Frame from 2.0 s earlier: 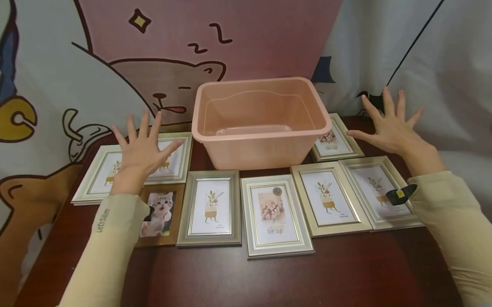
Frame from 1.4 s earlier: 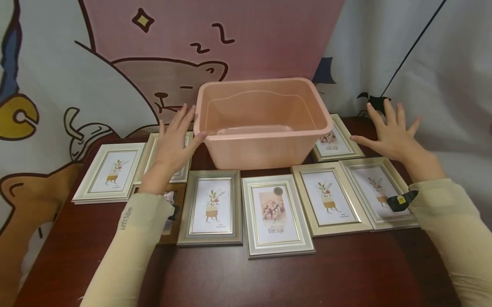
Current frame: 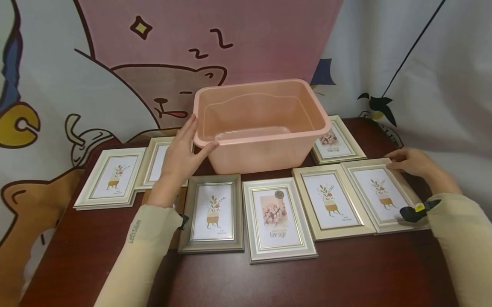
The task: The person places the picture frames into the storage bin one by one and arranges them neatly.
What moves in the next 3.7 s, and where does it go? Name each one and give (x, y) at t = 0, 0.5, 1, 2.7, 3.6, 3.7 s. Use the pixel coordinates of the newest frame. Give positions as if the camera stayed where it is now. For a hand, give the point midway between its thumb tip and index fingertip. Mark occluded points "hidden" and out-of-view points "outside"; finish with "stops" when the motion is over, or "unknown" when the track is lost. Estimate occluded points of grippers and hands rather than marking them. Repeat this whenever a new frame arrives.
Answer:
champagne picture frame with potted plant print: (383, 194) (385, 192) (393, 180) (397, 105) (387, 71) (388, 73)
right hand: (395, 162) (398, 155) (414, 139) (478, 69) (476, 31) (474, 31)

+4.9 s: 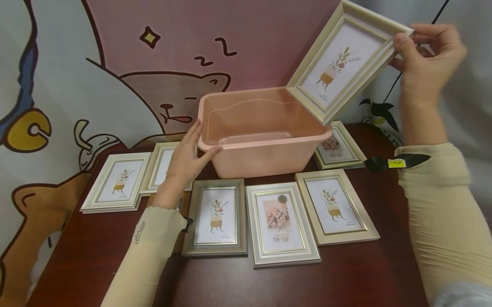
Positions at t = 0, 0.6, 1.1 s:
champagne picture frame with potted plant print: (338, 65) (326, 74) (321, 80)
right hand: (412, 30) (390, 42) (379, 50)

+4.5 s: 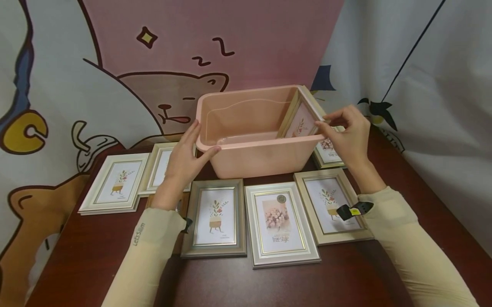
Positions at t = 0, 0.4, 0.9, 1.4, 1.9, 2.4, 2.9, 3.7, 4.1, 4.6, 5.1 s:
cream picture frame with potted plant print: (332, 206) (332, 206) (332, 206) (332, 206) (332, 206) (333, 206) (334, 207) (344, 206) (356, 191) (357, 150) (342, 122)
right hand: (328, 119) (330, 121) (340, 124) (353, 142) (348, 168) (346, 175) (345, 177) (365, 169) (396, 151) (423, 106) unknown

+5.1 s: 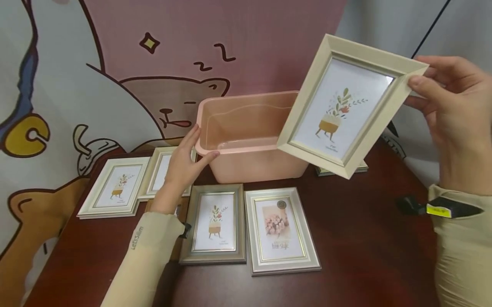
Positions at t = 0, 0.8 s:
cream picture frame with potted plant print: (342, 127) (314, 74)

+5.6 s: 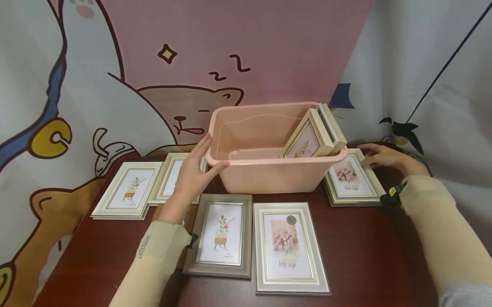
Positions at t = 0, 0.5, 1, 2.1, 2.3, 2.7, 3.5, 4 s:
gold and blue-gray picture frame with pink bouquet print: (350, 177) (352, 180) (360, 176) (375, 148) (383, 141) (390, 120) (397, 77) (352, 82)
right hand: (367, 155) (373, 156) (387, 147) (434, 125) (442, 119) (463, 100) outside (448, 60)

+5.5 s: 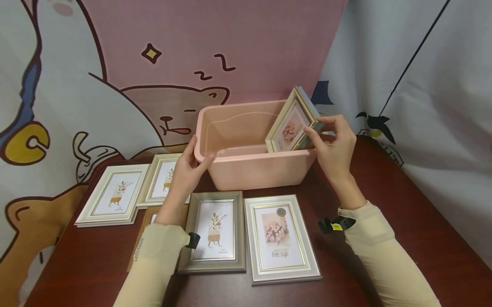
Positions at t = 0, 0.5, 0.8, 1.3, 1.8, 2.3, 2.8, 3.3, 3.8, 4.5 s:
gold and blue-gray picture frame with pink bouquet print: (292, 127) (290, 129) (287, 132) (284, 137) stops
white picture frame with pink bouquet print and round sticker: (279, 238) (279, 238) (279, 238) (279, 238) (279, 238) (279, 238) (279, 238) (280, 237) (282, 233) (289, 212)
right hand: (318, 122) (316, 123) (309, 130) (308, 137) (317, 143) (318, 163) (303, 186) (298, 200) (304, 192) (323, 169)

